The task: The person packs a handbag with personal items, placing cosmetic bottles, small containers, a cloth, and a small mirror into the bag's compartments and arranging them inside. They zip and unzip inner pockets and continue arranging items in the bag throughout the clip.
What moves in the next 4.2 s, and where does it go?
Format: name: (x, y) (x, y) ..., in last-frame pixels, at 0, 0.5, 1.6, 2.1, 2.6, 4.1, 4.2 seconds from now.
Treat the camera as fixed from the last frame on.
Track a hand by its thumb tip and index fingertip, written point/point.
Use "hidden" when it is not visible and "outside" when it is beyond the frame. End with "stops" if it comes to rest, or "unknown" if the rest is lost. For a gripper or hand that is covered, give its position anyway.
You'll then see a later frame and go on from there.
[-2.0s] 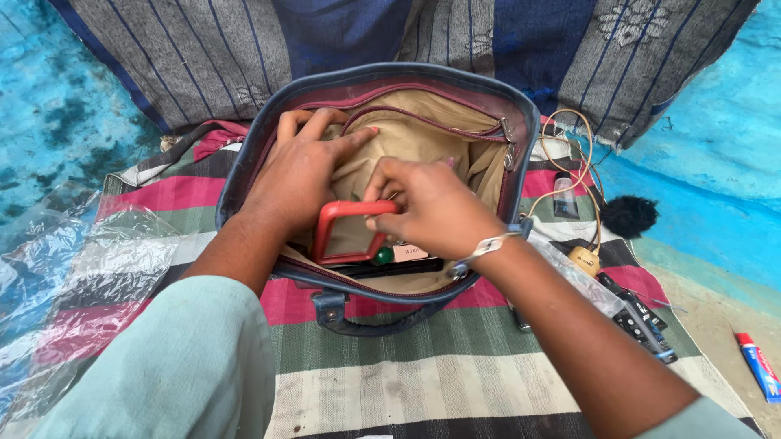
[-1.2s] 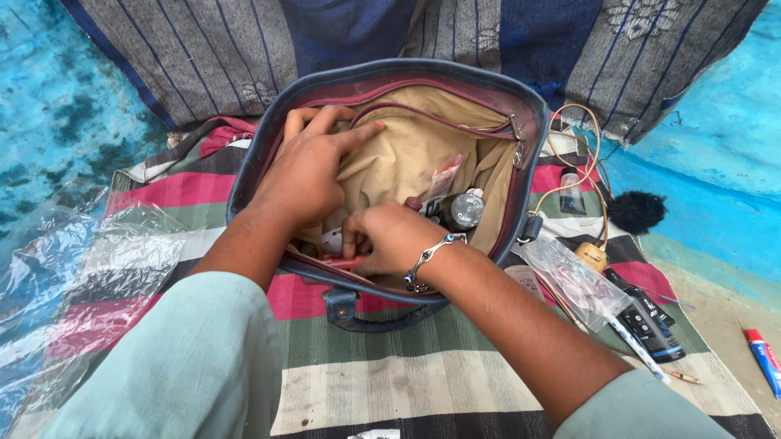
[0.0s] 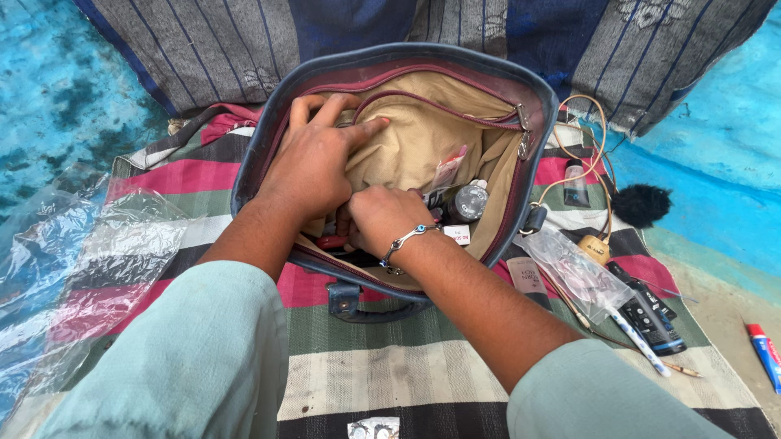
left hand: (352, 187)/(385, 123) (352, 178)/(391, 124) (339, 182)/(389, 123) (337, 183)/(387, 126) (336, 183)/(386, 128) (347, 187)/(387, 130) (350, 188)/(386, 132)
right hand: (358, 237)/(352, 231) (372, 240)/(365, 234) (428, 165)/(402, 162) (513, 73)/(498, 72) (542, 82)/(526, 80) (617, 129)/(617, 115) (610, 142)/(609, 129)

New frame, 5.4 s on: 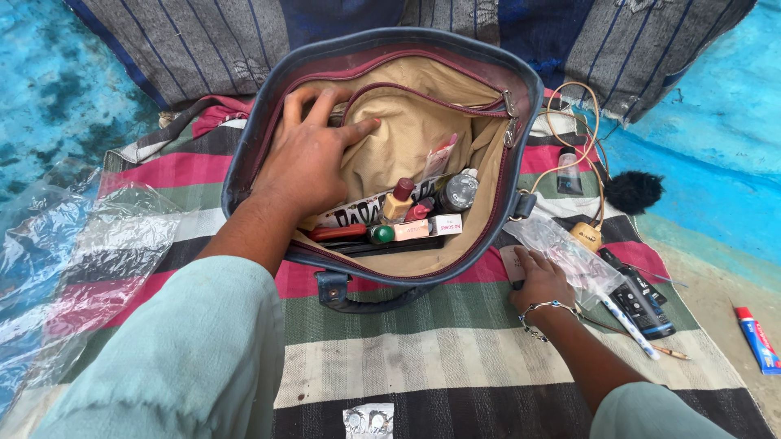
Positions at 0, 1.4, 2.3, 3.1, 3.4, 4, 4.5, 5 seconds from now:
navy handbag with tan lining: (384, 161) (392, 165) (399, 167) (401, 164) (401, 162) (399, 162) (398, 158) (398, 155)
right hand: (515, 298)/(519, 247) (666, 125)/(675, 119) (607, 139)/(613, 128) (609, 148)/(607, 136) (643, 99)/(639, 80) (514, 272)/(531, 254) (515, 290)/(544, 266) (515, 285)/(546, 268)

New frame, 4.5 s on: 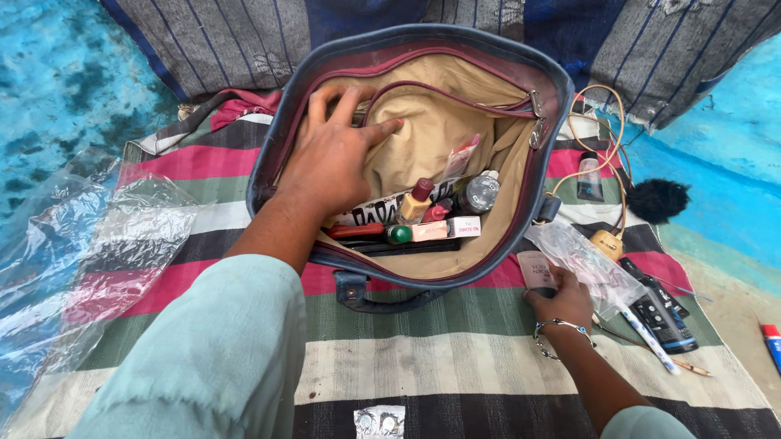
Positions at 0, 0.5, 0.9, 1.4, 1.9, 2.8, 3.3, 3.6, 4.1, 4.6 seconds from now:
beige cosmetic tube with black cap: (538, 274) (539, 273) (537, 278) (546, 279) (566, 320) (625, 28) (374, 135) (351, 180) (355, 190) (337, 211)
navy handbag with tan lining: (412, 160) (412, 156) (413, 157) (413, 156) (415, 157) (410, 165) (418, 166) (422, 167) (433, 173) (426, 171)
left hand: (361, 178)/(402, 124) (364, 180)/(401, 123) (366, 184)/(404, 124) (363, 183)/(404, 124) (365, 181)/(405, 125) (365, 176)/(400, 118) (378, 177)/(393, 104) (373, 170)/(396, 104) (362, 170)/(400, 116) (346, 190)/(376, 133)
right hand: (526, 296)/(556, 272) (526, 291)/(559, 274) (516, 307)/(551, 280) (553, 282)/(565, 292) (598, 286)/(560, 294) (680, 16)/(628, 13) (382, 183)/(397, 171) (365, 218)/(371, 198) (352, 220)/(355, 203) (338, 234)/(339, 210)

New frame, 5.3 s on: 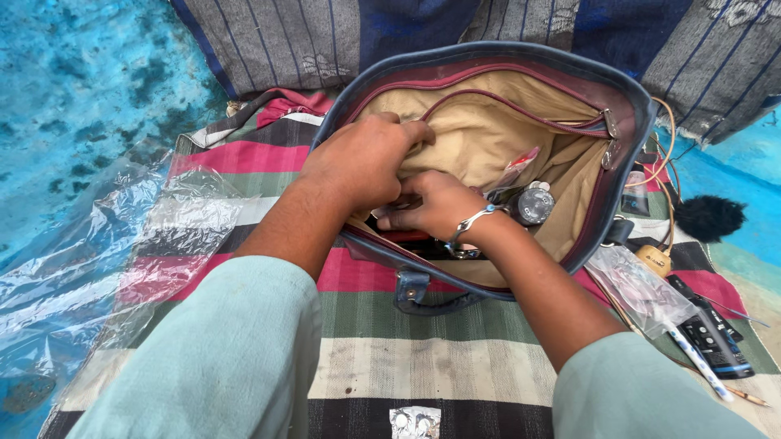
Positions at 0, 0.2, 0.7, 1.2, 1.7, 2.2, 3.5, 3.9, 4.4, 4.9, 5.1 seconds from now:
left hand: (399, 186)/(430, 136) (393, 192)/(433, 144) (389, 189)/(427, 148) (392, 192)/(429, 149) (396, 189)/(430, 151) (399, 192)/(429, 150) (399, 184)/(430, 147) (394, 185)/(432, 148) (394, 186)/(433, 149) (388, 209)/(432, 158) (388, 199)/(429, 155)
right hand: (383, 227)/(384, 208) (377, 229)/(383, 201) (377, 228)/(386, 202) (385, 221)/(390, 200) (378, 229)/(386, 204) (378, 230)/(384, 203) (382, 224)/(383, 208) (382, 225)/(384, 207) (380, 226)/(383, 207) (384, 221)/(387, 192) (387, 222)/(387, 198)

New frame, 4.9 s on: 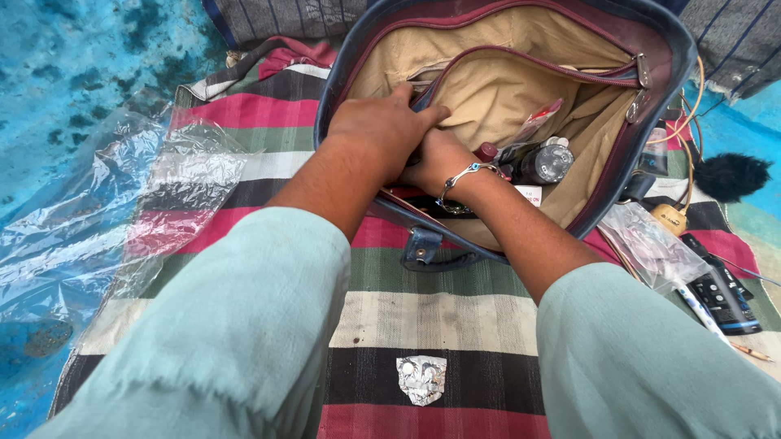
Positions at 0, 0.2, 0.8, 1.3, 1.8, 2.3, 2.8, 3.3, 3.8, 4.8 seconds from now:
small foundation bottle with maroon cap: (483, 155) (483, 155) (483, 155) (483, 155) (483, 155) (483, 155) hidden hidden hidden (449, 176)
navy handbag with tan lining: (505, 122) (505, 121) (502, 122) (503, 118) (501, 120) (491, 119) (487, 119) stops
left hand: (398, 165)/(445, 110) (398, 155)/(442, 107) (392, 152)/(443, 106) (392, 144)/(444, 103) (391, 148)/(440, 108) (397, 137)/(438, 102) (399, 125)/(437, 99) (399, 131)/(437, 104) (400, 134)/(434, 105) (390, 133)/(435, 61)
right hand: (393, 179)/(396, 149) (396, 180)/(396, 156) (384, 181)/(388, 158) (389, 175)/(400, 156) (385, 176)/(393, 164) (386, 180)/(388, 168) (426, 209)/(413, 182) (433, 201)/(418, 177) (436, 145)/(421, 139) (456, 186)/(461, 165)

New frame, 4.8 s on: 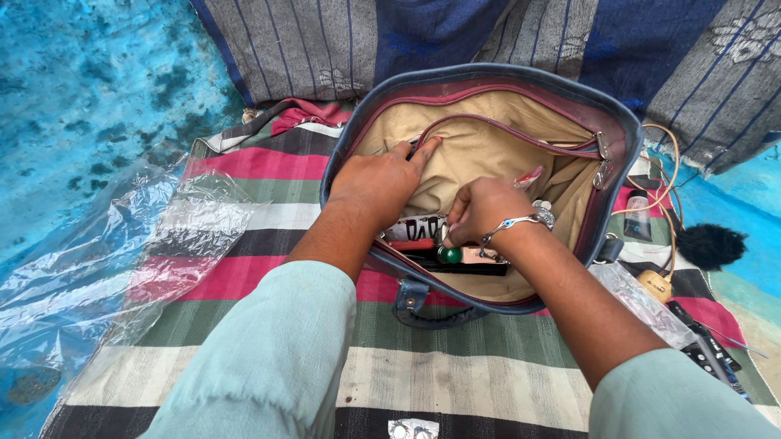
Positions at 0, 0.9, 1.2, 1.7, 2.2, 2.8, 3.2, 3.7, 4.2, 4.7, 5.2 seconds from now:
small foundation bottle with maroon cap: (447, 234) (425, 210) (413, 209) (409, 217) (402, 228) (442, 215) (471, 206) (509, 193) (543, 190) hidden hidden
left hand: (395, 193)/(437, 135) (397, 197)/(437, 134) (413, 196)/(437, 137) (409, 195)/(446, 128) (424, 191)/(452, 125) (394, 211)/(452, 129) (396, 202)/(451, 122) (409, 196)/(453, 141) (427, 210)/(445, 137) stops
right hand: (452, 243)/(458, 224) (437, 209)/(440, 196) (405, 223)/(409, 208) (402, 222)/(405, 209) (413, 231)/(415, 217) (401, 221)/(400, 213) (413, 208)/(409, 205) (513, 172)/(516, 170) (552, 192)/(553, 175) (561, 196)/(552, 189) (561, 201)/(565, 176)

